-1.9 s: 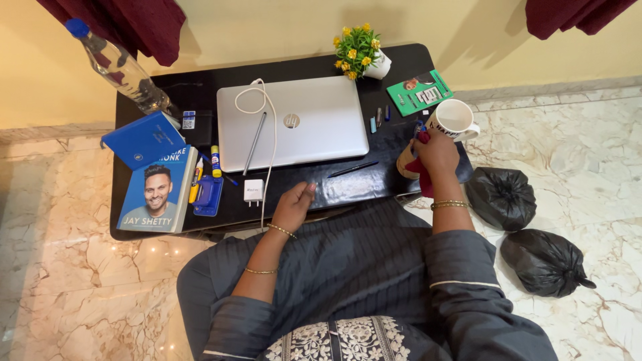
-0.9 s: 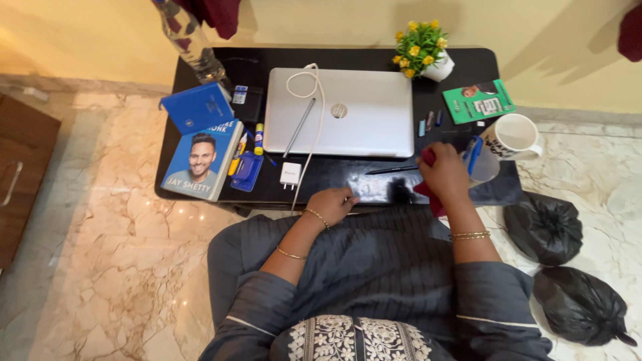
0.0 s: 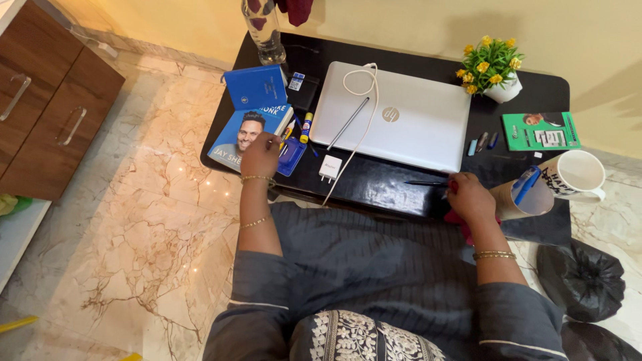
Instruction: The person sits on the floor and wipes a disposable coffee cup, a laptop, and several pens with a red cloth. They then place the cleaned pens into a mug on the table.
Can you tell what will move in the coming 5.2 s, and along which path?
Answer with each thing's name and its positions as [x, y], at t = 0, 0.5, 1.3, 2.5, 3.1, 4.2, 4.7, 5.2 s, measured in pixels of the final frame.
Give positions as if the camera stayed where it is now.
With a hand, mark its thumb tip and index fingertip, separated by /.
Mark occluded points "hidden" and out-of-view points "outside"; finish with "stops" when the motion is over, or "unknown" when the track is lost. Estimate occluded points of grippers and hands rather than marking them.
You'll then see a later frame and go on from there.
left hand: [280, 140]/[278, 140] [314, 151]/[309, 141] [313, 160]/[310, 156] [317, 161]/[304, 160] [320, 164]/[307, 164] [309, 170]/[302, 168] [311, 169]/[301, 164] [316, 163]/[308, 161]
right hand: [448, 193]/[453, 176] [446, 188]/[449, 174] [442, 199]/[450, 172] [462, 196]/[465, 186] [456, 188]/[464, 177] [450, 191]/[459, 182] [454, 189]/[469, 173] [457, 181]/[467, 153]

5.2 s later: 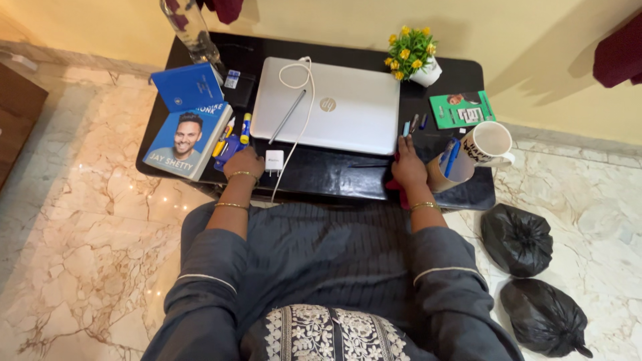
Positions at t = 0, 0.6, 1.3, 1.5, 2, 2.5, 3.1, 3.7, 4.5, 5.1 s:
red cloth: [396, 187] [395, 181] [404, 174] [404, 175] [405, 177] [410, 180] [409, 180] [408, 175] [411, 206] [386, 199]
blue and grey ballpoint pen: hidden hidden hidden hidden [235, 148] [298, 123] [304, 133] [316, 140] [321, 149] [335, 159]
blue pen cap: [423, 121] [423, 121] [423, 121] [423, 121] [423, 121] hidden hidden hidden [406, 163] [385, 160]
left hand: [261, 158]/[253, 157] [261, 159]/[255, 157] [256, 166]/[245, 163] [254, 168]/[247, 166] [241, 150]/[235, 158] [278, 144]/[274, 143] [279, 146]/[280, 145] [291, 152]/[289, 149] [301, 154]/[296, 148] [314, 156]/[313, 155]
right hand: [396, 163]/[402, 136] [397, 155]/[406, 137] [408, 145]/[424, 122] [408, 143]/[420, 127] [410, 144]/[430, 123] [417, 144]/[424, 135] [421, 140]/[422, 140] [423, 141]/[425, 138] [412, 176]/[407, 164] [390, 162]/[390, 152]

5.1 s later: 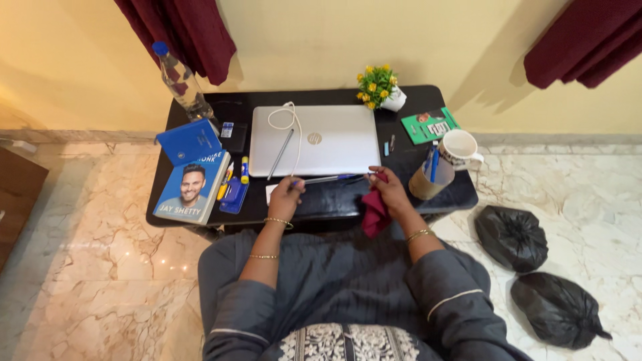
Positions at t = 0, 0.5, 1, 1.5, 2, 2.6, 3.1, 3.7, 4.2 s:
red cloth: [374, 209] [367, 201] [370, 202] [365, 206] [361, 207] [364, 206] [366, 196] [348, 205] [368, 203]
blue and grey ballpoint pen: [324, 179] [321, 176] [321, 177] [324, 183] [325, 187] [325, 181] [343, 186] [355, 187] [330, 192]
blue pen cap: [367, 176] [352, 175] [351, 176] [347, 185] [346, 182] [346, 177] [361, 168] [369, 167] [343, 184]
left hand: [305, 178]/[304, 178] [303, 177]/[301, 177] [302, 178]/[302, 177] [305, 176]/[303, 186] [306, 179]/[305, 196] [295, 177]/[300, 193] [324, 198]/[321, 214] [342, 209]/[332, 228] [327, 191]/[326, 191]
right hand: [371, 176]/[370, 168] [358, 175]/[357, 171] [359, 179]/[357, 177] [352, 188]/[350, 183] [348, 189]/[346, 185] [354, 182]/[352, 176] [365, 171]/[363, 165] [362, 170]/[354, 173] [337, 189]/[346, 186]

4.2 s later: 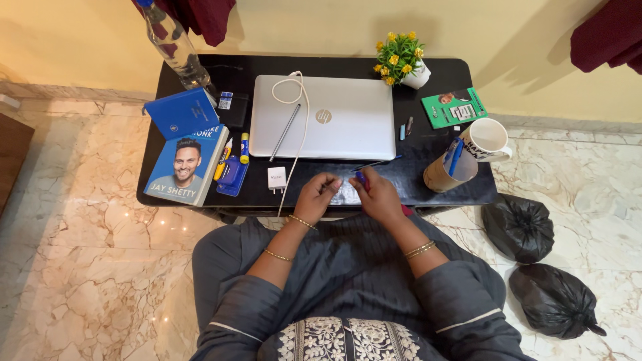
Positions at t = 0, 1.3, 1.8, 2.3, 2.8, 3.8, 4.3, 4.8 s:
red cloth: [386, 201] [378, 198] [367, 184] [338, 196] [346, 202] [336, 223] [367, 182] [377, 178]
blue and grey ballpoint pen: [344, 185] [304, 149] [356, 224] [331, 188] [335, 185] [322, 180] [332, 179] [357, 187]
blue pen cap: [360, 178] [278, 154] [297, 163] [313, 171] [329, 178] [315, 164] [336, 168] hidden
left hand: [341, 184]/[339, 182] [265, 151]/[269, 154] [343, 191]/[342, 189] [327, 180]/[332, 175] [326, 171]/[327, 170] [323, 170]/[334, 174] [336, 180]/[341, 182] [348, 193]/[350, 200]
right hand: [352, 182]/[362, 179] [367, 170]/[373, 169] [374, 174]/[375, 154] [348, 205]/[335, 169] [340, 191]/[348, 182] [341, 225]/[321, 205] [363, 175]/[366, 161] [373, 165]/[375, 160]

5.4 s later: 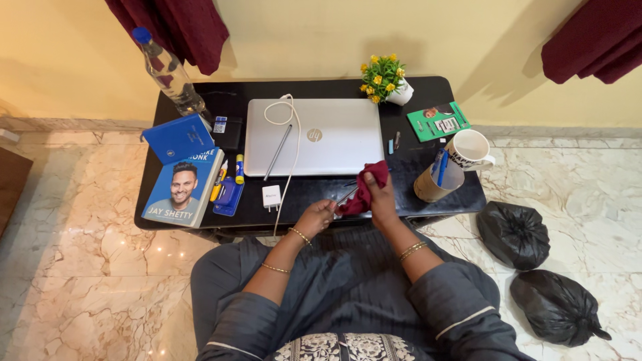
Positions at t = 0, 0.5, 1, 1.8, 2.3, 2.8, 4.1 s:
red cloth: [365, 189] [357, 194] [374, 190] [341, 193] stops
blue and grey ballpoint pen: [347, 197] [342, 192] [320, 165] [356, 178] [466, 165] [439, 166] [440, 167]
blue pen cap: hidden hidden [332, 148] [377, 163] [488, 154] [440, 162] [438, 164]
left hand: [334, 202]/[337, 214] [331, 203]/[334, 211] [307, 184]/[313, 189] [333, 196]/[336, 198] stops
right hand: [368, 175]/[369, 168] [354, 180]/[357, 178] [372, 181]/[379, 168] [377, 163]/[372, 162] [478, 157]/[486, 153] [439, 170]/[440, 161] [441, 171]/[441, 164]

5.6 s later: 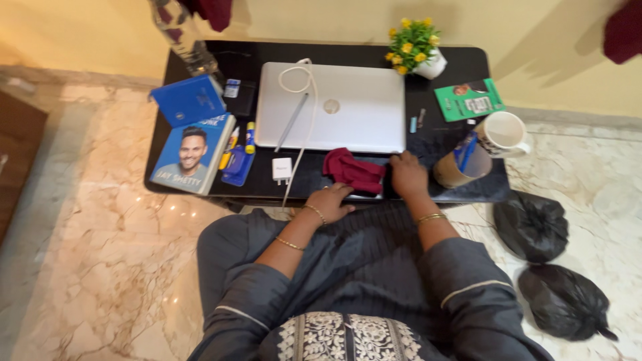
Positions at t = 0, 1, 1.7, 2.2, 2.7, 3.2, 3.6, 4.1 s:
small blue diary: [189, 100] [189, 100] [187, 102] [187, 124] [191, 128] [188, 147] stops
left hand: [352, 208]/[351, 188] [240, 136]/[234, 130] [206, 98]/[203, 70] [209, 110]/[203, 97] [161, 114]/[161, 116] [211, 101]/[201, 91] [220, 98]/[197, 86] [213, 102]/[208, 92]
right hand: [396, 168]/[393, 163] [390, 170]/[393, 163] [388, 157]/[390, 157] [385, 155]/[387, 156] [385, 155]/[386, 155] [385, 158]/[387, 158] stops

